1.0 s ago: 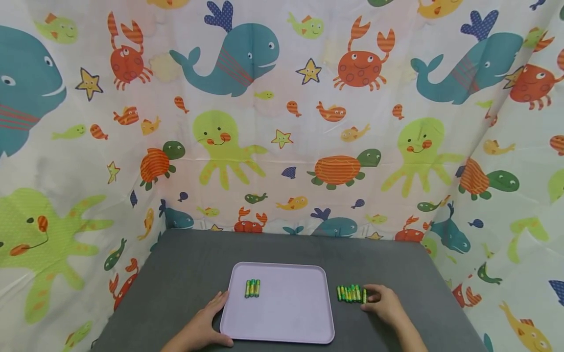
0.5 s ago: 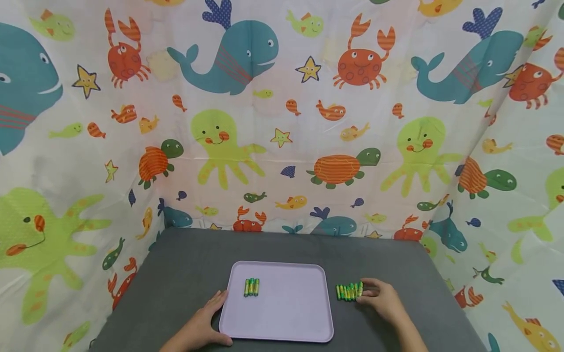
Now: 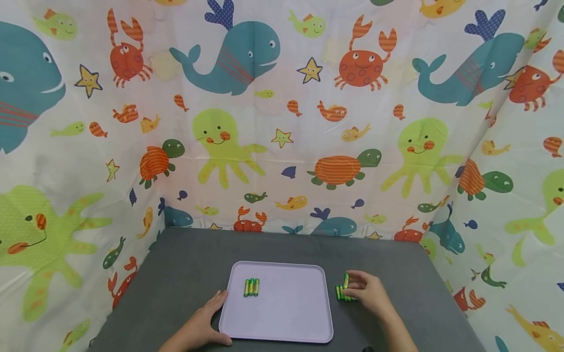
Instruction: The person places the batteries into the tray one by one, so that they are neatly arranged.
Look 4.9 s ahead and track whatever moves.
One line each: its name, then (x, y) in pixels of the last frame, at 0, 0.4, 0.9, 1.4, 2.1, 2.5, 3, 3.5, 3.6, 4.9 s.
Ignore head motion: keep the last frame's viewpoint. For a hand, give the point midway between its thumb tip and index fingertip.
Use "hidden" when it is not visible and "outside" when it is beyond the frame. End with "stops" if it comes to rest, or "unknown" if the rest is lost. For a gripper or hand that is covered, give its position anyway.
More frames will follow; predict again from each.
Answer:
green and yellow battery: (346, 281) (328, 278) (304, 277) (285, 275) (261, 286) stops
right hand: (346, 280) (329, 277) (305, 276) (286, 274) (264, 284) (264, 285) (284, 277) (317, 273) (329, 274) (358, 293)

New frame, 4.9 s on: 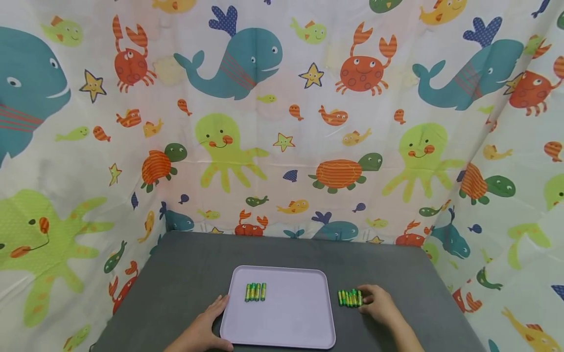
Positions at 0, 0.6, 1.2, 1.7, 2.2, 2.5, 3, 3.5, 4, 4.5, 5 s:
green and yellow battery: (360, 297) (357, 289) (327, 280) (293, 283) (270, 290) stops
right hand: (360, 298) (358, 289) (327, 279) (295, 283) (273, 290) (270, 291) (274, 287) (298, 278) (335, 283) (350, 295) (356, 297)

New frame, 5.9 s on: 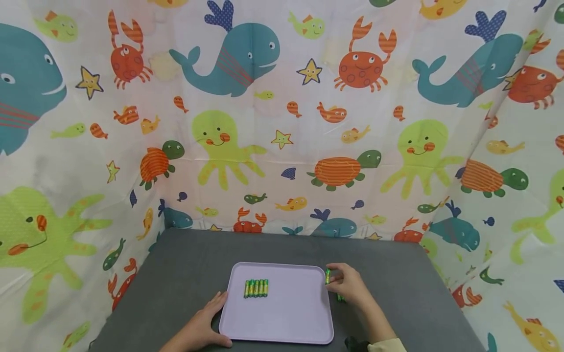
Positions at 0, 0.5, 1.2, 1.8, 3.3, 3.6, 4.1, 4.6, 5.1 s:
green and yellow battery: (328, 277) (290, 277) (270, 287) stops
thin green and yellow battery: (349, 295) (349, 295) (349, 295) (349, 295) (349, 295) (351, 294) (337, 285) (302, 278) (279, 285)
right hand: (328, 275) (292, 276) (272, 285) (288, 276) (349, 293) (350, 292) (336, 283) (302, 277) (278, 284)

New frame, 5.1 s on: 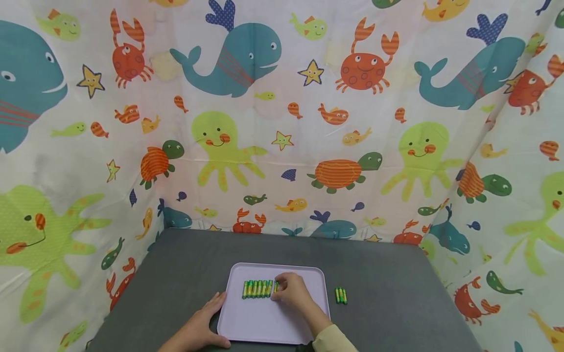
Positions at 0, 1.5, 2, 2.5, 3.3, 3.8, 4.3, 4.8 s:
thin green and yellow battery: (345, 296) (345, 296) (345, 296) (343, 289) (301, 277) (280, 289) stops
right hand: (276, 287) (336, 286) (344, 295) (343, 287) (302, 277) (281, 288) (284, 286) (303, 276)

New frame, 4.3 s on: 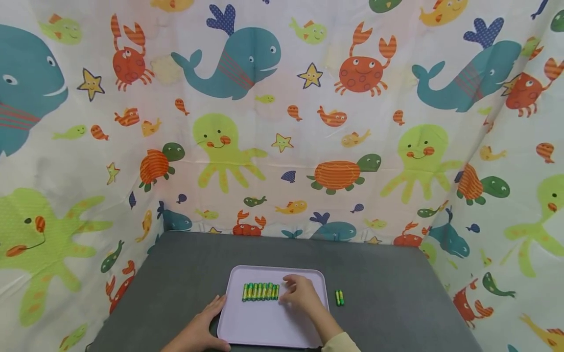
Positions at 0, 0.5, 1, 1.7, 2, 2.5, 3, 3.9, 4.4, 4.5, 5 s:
thin green and yellow battery: (341, 298) hidden hidden (341, 298) (342, 301) (340, 294) (318, 287) (281, 292) stops
right hand: (284, 287) (303, 278) (330, 285) (342, 298) (344, 300) (341, 292) (319, 286) (284, 292) (303, 282) (308, 281) (336, 294)

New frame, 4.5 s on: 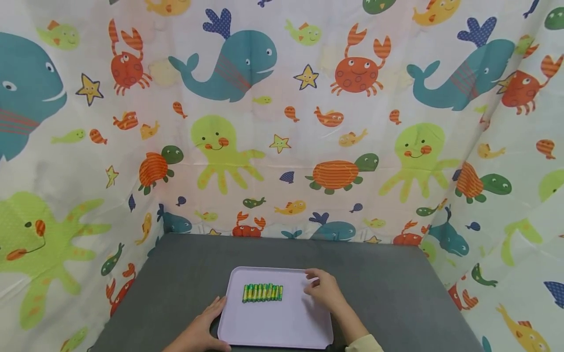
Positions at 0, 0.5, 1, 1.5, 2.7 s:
thin green and yellow battery: (337, 298) (337, 298) (338, 299) (326, 285) (285, 293)
right hand: (307, 280) (336, 293) (338, 298) (326, 284) (285, 292)

